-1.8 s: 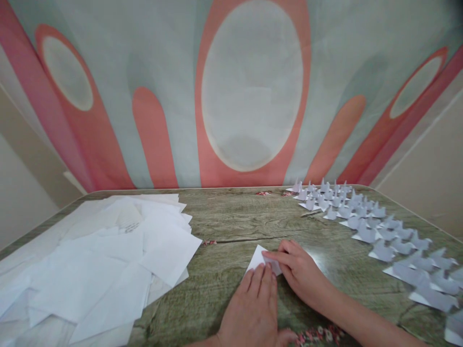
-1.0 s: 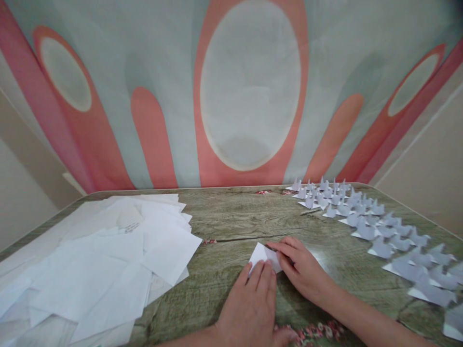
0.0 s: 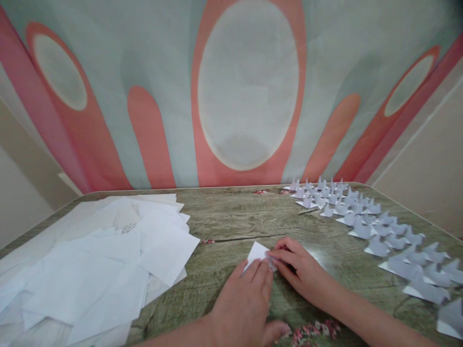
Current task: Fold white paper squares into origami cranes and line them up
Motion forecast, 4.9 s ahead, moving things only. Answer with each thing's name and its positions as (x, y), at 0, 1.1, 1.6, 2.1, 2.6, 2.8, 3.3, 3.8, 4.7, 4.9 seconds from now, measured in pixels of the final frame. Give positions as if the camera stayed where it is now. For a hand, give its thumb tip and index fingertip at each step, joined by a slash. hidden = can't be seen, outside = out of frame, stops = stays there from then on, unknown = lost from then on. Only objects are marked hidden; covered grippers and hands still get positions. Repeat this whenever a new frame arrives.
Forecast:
white paper square: (259, 257) (259, 254) (262, 255) (260, 254) (260, 255) (259, 256) (259, 256) (263, 256) (270, 257) (268, 257)
left hand: (294, 335)/(275, 272) (287, 317)/(271, 267) (288, 316)/(272, 266) (288, 319)/(272, 267) (270, 315)/(250, 285) (265, 316)/(244, 289) (255, 296)/(237, 282) (254, 268)/(257, 235) (261, 276)/(265, 273) (261, 279)/(267, 274)
right hand: (277, 262)/(266, 257) (281, 276)/(271, 270) (306, 269)/(293, 266) (285, 278)/(275, 265) (285, 276)/(275, 264) (287, 274)/(278, 263) (294, 264)/(288, 265) (281, 263)/(274, 249) (287, 254)/(282, 255) (287, 253)/(280, 254)

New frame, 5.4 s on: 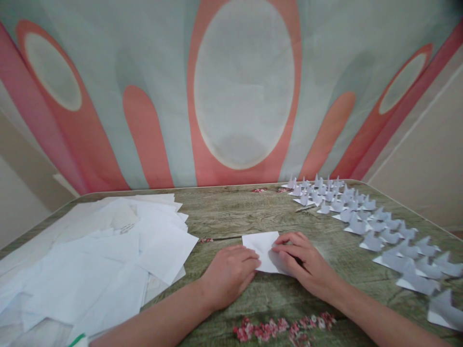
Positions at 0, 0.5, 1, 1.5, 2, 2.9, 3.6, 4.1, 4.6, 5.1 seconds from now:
white paper square: (264, 254) (262, 249) (265, 251) (264, 250) (262, 249) (262, 253) (264, 253) (266, 252) (266, 255) (258, 244)
left hand: (255, 270)/(263, 268) (256, 263)/(261, 262) (252, 250)/(255, 257) (258, 261)/(260, 241) (286, 326)/(274, 263) (287, 328)/(276, 267) (289, 328)/(279, 267) (286, 325)/(280, 269) (263, 278)/(272, 264) (248, 258)/(257, 250)
right hand: (284, 254)/(273, 255) (278, 263)/(268, 263) (280, 248)/(287, 262) (279, 247)/(286, 261) (277, 246)/(285, 258) (280, 252)/(273, 244) (281, 254)/(271, 248) (279, 257)/(271, 249) (283, 263)/(274, 255) (273, 249)/(267, 239)

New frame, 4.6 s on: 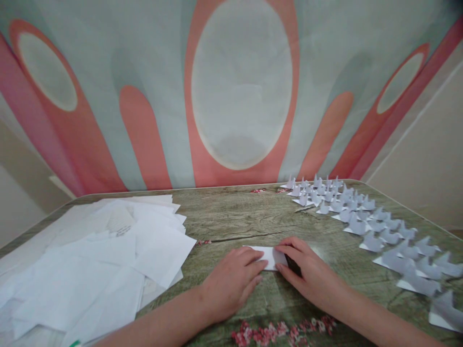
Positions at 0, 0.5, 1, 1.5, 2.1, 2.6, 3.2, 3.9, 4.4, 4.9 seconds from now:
white paper square: (265, 257) (257, 246) stops
left hand: (262, 281)/(271, 266) (246, 260)/(256, 252) (245, 261)/(256, 252) (245, 261)/(256, 252) (252, 264)/(258, 253) (246, 262)/(257, 253) (246, 263)/(259, 252) (248, 257)/(256, 248) stops
right hand: (282, 265)/(273, 257) (271, 251)/(265, 241) (269, 248)/(262, 236) (271, 250)/(264, 241) (269, 256)/(263, 245) (270, 252)/(267, 241) (269, 251)/(263, 240) (270, 252)/(267, 242) (270, 260)/(257, 257) (271, 268)/(257, 258)

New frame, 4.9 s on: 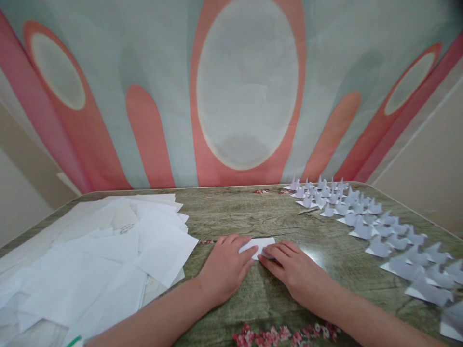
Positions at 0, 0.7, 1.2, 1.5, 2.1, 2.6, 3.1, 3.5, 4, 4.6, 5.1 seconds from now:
white paper square: (257, 248) (257, 247) (259, 249) (259, 249) (258, 248) (257, 249) (257, 249) (257, 249) (261, 252) (259, 257) (259, 260)
left hand: (253, 261)/(260, 251) (263, 283)/(260, 258) (262, 283)/(260, 259) (263, 283)/(260, 259) (257, 280)/(251, 260) (247, 278)/(240, 267) (248, 279)/(242, 270) (248, 275)/(242, 268) (241, 257)/(252, 240) (248, 266)/(260, 245) (250, 267)/(260, 249)
right hand: (274, 270)/(260, 260) (273, 271)/(260, 261) (283, 269)/(277, 266) (286, 268)/(280, 269) (275, 271)/(266, 265) (284, 270)/(278, 269) (276, 248)/(271, 228) (274, 256)/(269, 234) (277, 255)/(270, 243) (276, 275)/(265, 258) (277, 276)/(264, 259)

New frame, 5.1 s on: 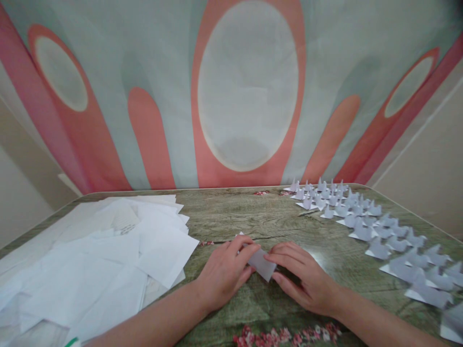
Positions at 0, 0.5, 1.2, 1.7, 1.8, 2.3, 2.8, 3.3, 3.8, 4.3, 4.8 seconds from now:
white paper square: (260, 261) (262, 263) (260, 253) (260, 252) (260, 251) (256, 248) (258, 253) stops
left hand: (250, 269)/(260, 250) (247, 269)/(253, 268) (246, 271)/(253, 266) (250, 253)/(244, 273) (248, 248)/(240, 270) (245, 243)/(236, 263) (246, 247)/(243, 252) (269, 286)/(271, 260) (276, 310)/(270, 260) (276, 309)/(270, 259) unknown
right hand: (278, 277)/(265, 261) (281, 262)/(268, 254) (282, 259)/(269, 255) (278, 249)/(286, 263) (278, 246)/(284, 259) (277, 246)/(278, 255) (276, 248)/(279, 257) (275, 248)/(279, 256) (276, 244)/(268, 228) (275, 246)/(266, 231) (274, 250)/(266, 237)

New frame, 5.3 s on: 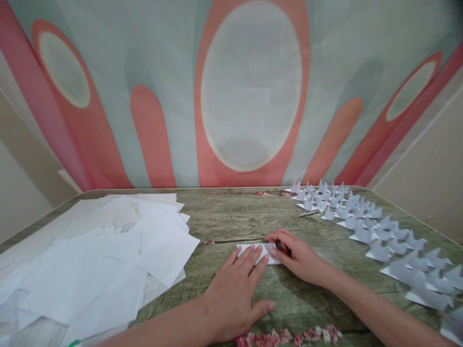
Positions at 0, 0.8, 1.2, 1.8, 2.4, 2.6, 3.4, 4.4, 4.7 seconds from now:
left hand: (276, 307)/(271, 261) (276, 305)/(269, 258) (272, 300)/(267, 257) (270, 298)/(267, 257) (269, 302)/(268, 258) (270, 305)/(271, 263) (259, 302)/(248, 269) (253, 280)/(253, 241) (252, 266)/(258, 234)
right hand: (274, 251)/(267, 243) (278, 265)/(269, 263) (277, 271)/(262, 266) (275, 277)/(260, 266) (289, 271)/(283, 270) (283, 271)/(275, 266) (280, 270)/(276, 275) (275, 268)/(267, 238) (277, 264)/(268, 241)

